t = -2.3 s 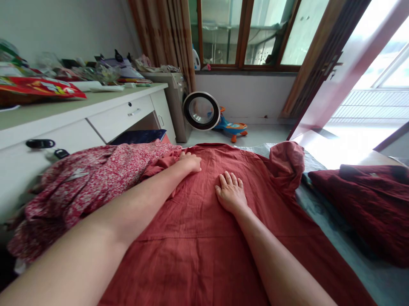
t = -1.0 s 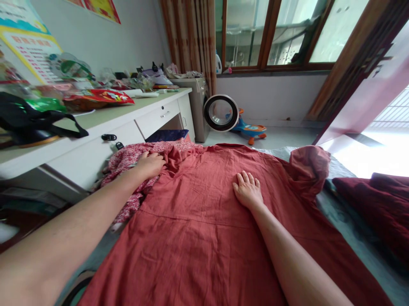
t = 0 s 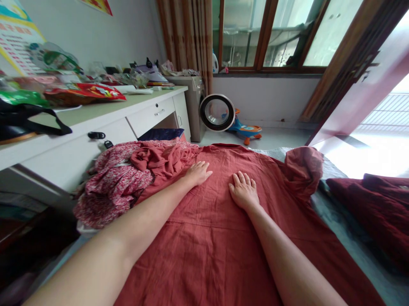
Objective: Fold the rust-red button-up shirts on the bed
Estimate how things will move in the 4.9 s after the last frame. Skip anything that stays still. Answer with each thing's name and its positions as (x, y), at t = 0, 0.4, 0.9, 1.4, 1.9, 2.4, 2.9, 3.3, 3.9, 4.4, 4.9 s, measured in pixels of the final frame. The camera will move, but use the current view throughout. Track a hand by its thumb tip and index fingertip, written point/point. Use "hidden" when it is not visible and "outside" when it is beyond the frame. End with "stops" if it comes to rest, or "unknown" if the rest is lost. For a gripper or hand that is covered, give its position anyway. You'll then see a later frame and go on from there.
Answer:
rust-red button-up shirt: (219, 219) (219, 219) (219, 220) (219, 221) (218, 222) (219, 220) (219, 221) (220, 223) (222, 224) (222, 227) (227, 228)
left hand: (209, 172)/(207, 164) (206, 161)/(200, 156) unknown

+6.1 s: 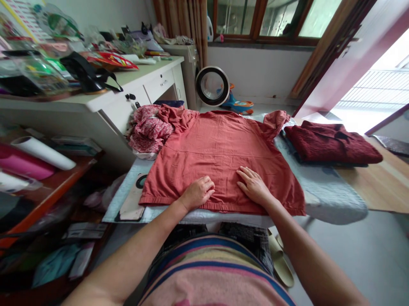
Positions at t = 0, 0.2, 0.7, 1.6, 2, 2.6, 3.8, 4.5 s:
left hand: (213, 191)/(213, 192) (206, 189)/(208, 191) (201, 197)/(201, 199) (180, 199)/(189, 196) (181, 202)/(185, 201) (177, 204)/(190, 199) (183, 205)/(186, 203) (189, 204)/(189, 200)
right hand: (238, 183)/(236, 172) (243, 183)/(241, 173) (227, 191)/(223, 180) (227, 190)/(224, 180) (227, 190)/(222, 180) (206, 197)/(198, 188) (200, 206)/(197, 203) (199, 209)/(195, 202)

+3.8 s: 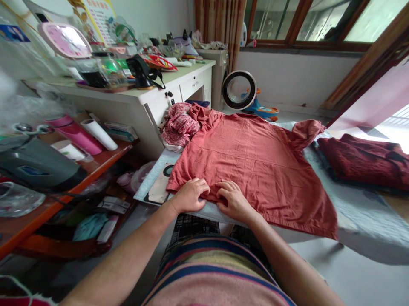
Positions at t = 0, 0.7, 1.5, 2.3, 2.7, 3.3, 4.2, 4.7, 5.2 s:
rust-red button-up shirt: (245, 160) (245, 161) (244, 159) (242, 158) (242, 159) (241, 159) (239, 159) stops
left hand: (203, 200)/(206, 197) (209, 200)/(209, 196) (192, 195)/(196, 196) (225, 200)/(227, 182) (245, 187)/(245, 175) (256, 182)/(255, 173) (258, 163)/(256, 154) stops
right hand: (219, 204)/(217, 201) (218, 206)/(214, 199) (222, 195)/(216, 188) (254, 197)/(257, 181) (267, 187)/(271, 176) (271, 182)/(275, 170) (301, 142)/(305, 134) (300, 134)/(304, 135) (291, 134)/(296, 134)

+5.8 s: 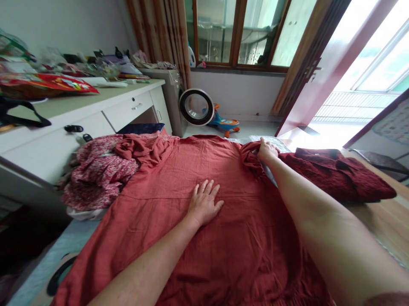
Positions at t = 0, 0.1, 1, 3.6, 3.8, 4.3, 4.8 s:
rust-red button-up shirt: (200, 196) (200, 197) (195, 201) (185, 222) (181, 219) (179, 218) (180, 222)

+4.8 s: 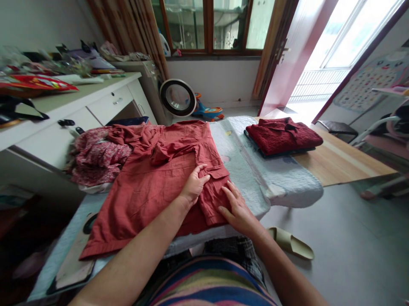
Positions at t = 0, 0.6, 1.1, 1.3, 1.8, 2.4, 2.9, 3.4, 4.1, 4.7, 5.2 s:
left hand: (210, 175)/(208, 164) (198, 182)/(201, 171) (212, 191)/(216, 180) (211, 195)/(214, 184) (210, 231)/(213, 215) (207, 213)/(210, 208) (189, 225)/(200, 223) (205, 178)/(213, 177) (210, 183)/(211, 175) (210, 185)/(210, 174) (210, 188)/(210, 174)
right hand: (221, 207)/(220, 188) (213, 222)/(212, 198) (213, 221)/(213, 198) (223, 225)/(217, 200) (234, 214)/(232, 211) (232, 213)/(229, 210) (228, 216)/(225, 217) (216, 176)/(209, 178) (217, 181)/(210, 179) (209, 185)/(213, 170) (205, 193)/(204, 175)

